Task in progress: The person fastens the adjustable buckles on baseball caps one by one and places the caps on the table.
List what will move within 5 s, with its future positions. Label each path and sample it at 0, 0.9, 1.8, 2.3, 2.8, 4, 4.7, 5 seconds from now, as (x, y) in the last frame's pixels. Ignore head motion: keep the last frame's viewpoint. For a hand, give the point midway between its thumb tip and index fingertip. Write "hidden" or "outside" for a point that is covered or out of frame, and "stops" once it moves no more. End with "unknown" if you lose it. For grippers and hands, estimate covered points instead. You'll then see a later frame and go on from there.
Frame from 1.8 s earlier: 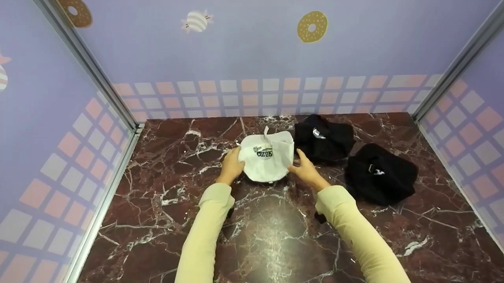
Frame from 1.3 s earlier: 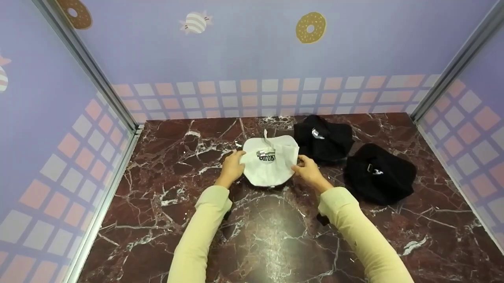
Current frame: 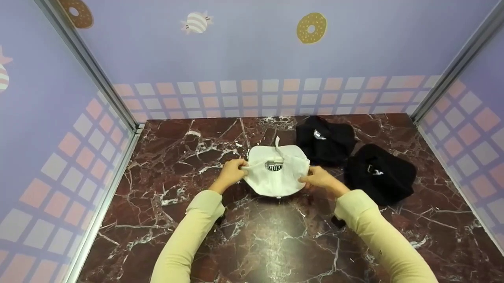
left hand: (244, 168) (248, 170) (254, 166) (249, 165) (254, 168) (258, 173) (262, 174) (263, 175)
right hand: (298, 174) (291, 162) (286, 157) (293, 164) (296, 172) (286, 173) (283, 183) (274, 185)

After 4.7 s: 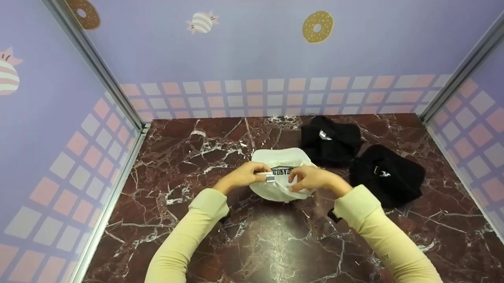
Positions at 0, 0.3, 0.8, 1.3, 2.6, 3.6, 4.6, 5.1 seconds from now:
right hand: (287, 184) (278, 185) (286, 177) (291, 166) (282, 179) (276, 181) (278, 181) (284, 183)

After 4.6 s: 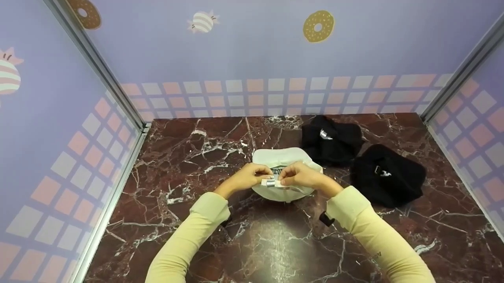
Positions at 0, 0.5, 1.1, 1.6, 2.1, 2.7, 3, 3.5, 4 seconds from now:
left hand: (269, 175) (267, 176) (270, 176) (261, 175) (252, 201) (261, 200) (264, 194) (264, 191) (257, 189)
right hand: (278, 181) (284, 183) (277, 181) (281, 176) (283, 179) (274, 177) (266, 189) (269, 186) (277, 184)

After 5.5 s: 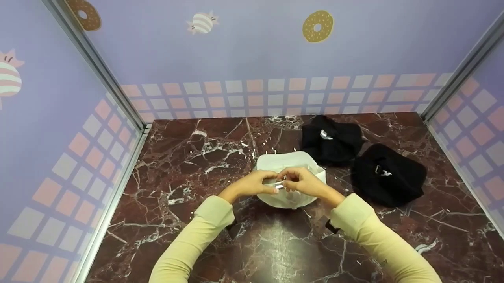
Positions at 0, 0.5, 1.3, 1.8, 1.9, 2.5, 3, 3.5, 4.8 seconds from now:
left hand: (277, 183) (274, 182) (273, 200) (274, 197) (273, 193) (270, 186) (269, 186) (255, 191) (252, 162)
right hand: (278, 179) (284, 176) (293, 183) (298, 183) (299, 180) (300, 174) (302, 175) (311, 179) (317, 161)

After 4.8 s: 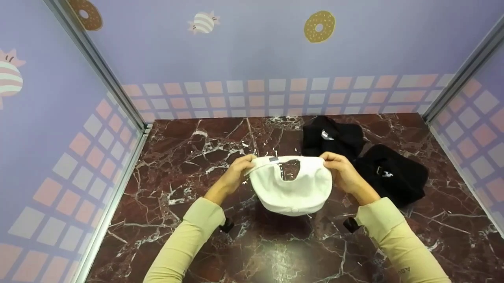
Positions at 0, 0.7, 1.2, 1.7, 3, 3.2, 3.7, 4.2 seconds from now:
white Colorado baseball cap: (291, 186) (288, 186) (289, 202) (288, 209) (285, 209) (284, 209) (285, 211) (284, 206)
left hand: (253, 162) (246, 152) (248, 167) (258, 172) (260, 172) (261, 168) (271, 170) (273, 164)
right hand: (318, 162) (317, 151) (310, 161) (308, 173) (304, 175) (301, 174) (293, 170) (291, 164)

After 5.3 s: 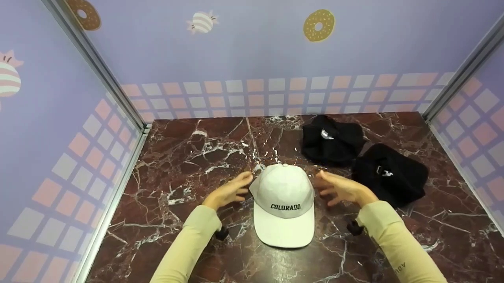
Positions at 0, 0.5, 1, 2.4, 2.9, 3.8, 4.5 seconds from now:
white Colorado baseball cap: (283, 204) (282, 203) (273, 189) (264, 174) (260, 164) stops
black baseball cap: (332, 141) (332, 141) (332, 141) (332, 141) (332, 141) (332, 140) (325, 150)
left hand: (250, 172) (252, 182) (250, 176) (250, 184) (247, 177) stops
right hand: (315, 171) (308, 176) (302, 168) (296, 170) (288, 165) (319, 161) (310, 174)

